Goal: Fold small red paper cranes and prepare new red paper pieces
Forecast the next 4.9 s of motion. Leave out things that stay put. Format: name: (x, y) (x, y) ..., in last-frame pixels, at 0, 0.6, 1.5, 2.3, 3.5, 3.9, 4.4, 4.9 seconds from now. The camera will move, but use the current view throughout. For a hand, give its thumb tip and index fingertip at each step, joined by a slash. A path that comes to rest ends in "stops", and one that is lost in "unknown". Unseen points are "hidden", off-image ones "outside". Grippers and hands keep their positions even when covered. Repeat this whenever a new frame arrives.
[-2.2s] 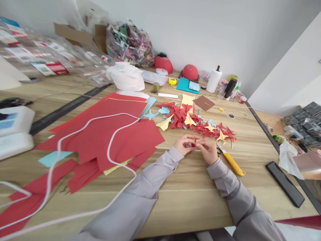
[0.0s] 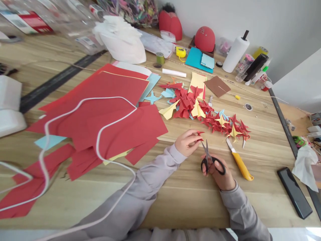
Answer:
right hand: (214, 162)/(203, 159) (213, 162)/(203, 159) (212, 164)/(205, 162) (212, 164)/(204, 163) (215, 166)/(207, 162) (213, 169)/(205, 162) (216, 165)/(204, 163) (214, 163)/(204, 162)

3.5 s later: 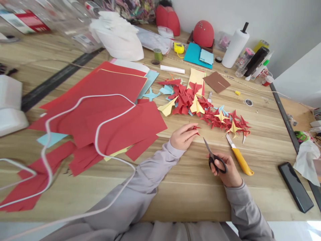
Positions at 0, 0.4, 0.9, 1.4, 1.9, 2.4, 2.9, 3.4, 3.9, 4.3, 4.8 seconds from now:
small red folded paper crane: (196, 130) (199, 130) (202, 134) (203, 136) (202, 136) (201, 135) stops
left hand: (195, 135)/(200, 132) (196, 135)/(201, 131) (199, 139)/(205, 135) (200, 140)/(205, 137) (198, 141)/(205, 139) stops
right hand: (214, 161)/(206, 157) (213, 164)/(205, 158) (215, 160)/(204, 158) (213, 158)/(203, 158) (212, 158)/(202, 160) stops

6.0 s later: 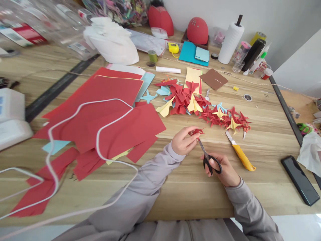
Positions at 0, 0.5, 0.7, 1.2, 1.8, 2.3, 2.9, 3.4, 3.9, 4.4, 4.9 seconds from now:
small red folded paper crane: (198, 132) (197, 132) (198, 132) (198, 132) (197, 131) (198, 133) (198, 133) (198, 133) (192, 128) (194, 129) (197, 131)
black-handled scissors: (207, 157) (207, 157) (207, 157) (207, 157) (208, 159) (207, 158) (206, 158) (206, 158) (215, 145) (198, 147) (192, 150)
left hand: (195, 139)/(201, 135) (195, 139)/(201, 135) (195, 139)/(201, 135) (195, 138)/(201, 135) (195, 137)/(201, 133) (196, 139)/(202, 136) (196, 139)/(202, 136) (196, 139)/(202, 136) (193, 130)/(195, 126) (198, 133)/(195, 128) (201, 136)/(200, 130)
right hand: (209, 160)/(201, 160) (209, 161)/(201, 161) (209, 160)/(201, 161) (209, 160)/(201, 161) (212, 162)/(203, 162) (210, 160)/(201, 161) (208, 161)/(200, 160) (207, 162)/(200, 160) (213, 151)/(214, 142) (204, 157)/(199, 151) (204, 151)/(202, 147)

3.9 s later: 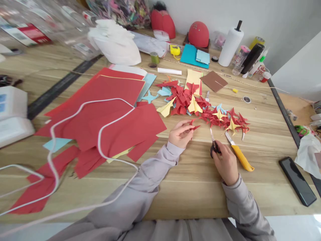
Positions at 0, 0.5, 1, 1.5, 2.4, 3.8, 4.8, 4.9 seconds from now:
small red folded paper crane: (193, 128) (194, 129) (197, 131) (198, 135) (197, 136) stops
black-handled scissors: (214, 145) (198, 146) (191, 150) stops
left hand: (193, 130)/(195, 127) (198, 133)/(195, 128) (201, 136)/(200, 131) (202, 140)/(203, 135) (201, 140)/(203, 140) (200, 141)/(200, 146) stops
right hand: (213, 151)/(214, 142) (204, 157)/(199, 151) (204, 150)/(202, 147) (202, 138)/(201, 136) (202, 139)/(202, 140) (202, 140)/(201, 142) stops

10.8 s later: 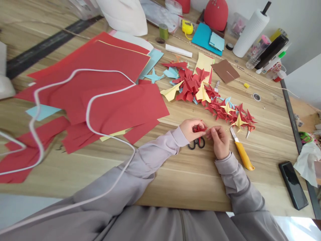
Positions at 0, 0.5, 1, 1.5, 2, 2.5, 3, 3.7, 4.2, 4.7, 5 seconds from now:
small red folded paper crane: (203, 129) (205, 126) (210, 132) (209, 136) (204, 129) (206, 128) stops
left hand: (206, 134)/(204, 131) (203, 121)/(206, 123) (208, 139)/(212, 131) (208, 144)/(211, 140) (206, 134)/(210, 124) (209, 134)/(213, 125) (208, 134)/(209, 130) (210, 130)/(207, 129) stops
right hand: (212, 129)/(210, 132) (212, 129)/(214, 128) (216, 132)/(217, 131) (211, 133)/(212, 131) (205, 135)/(206, 134) (209, 132)/(209, 131) (207, 134)/(206, 133) stops

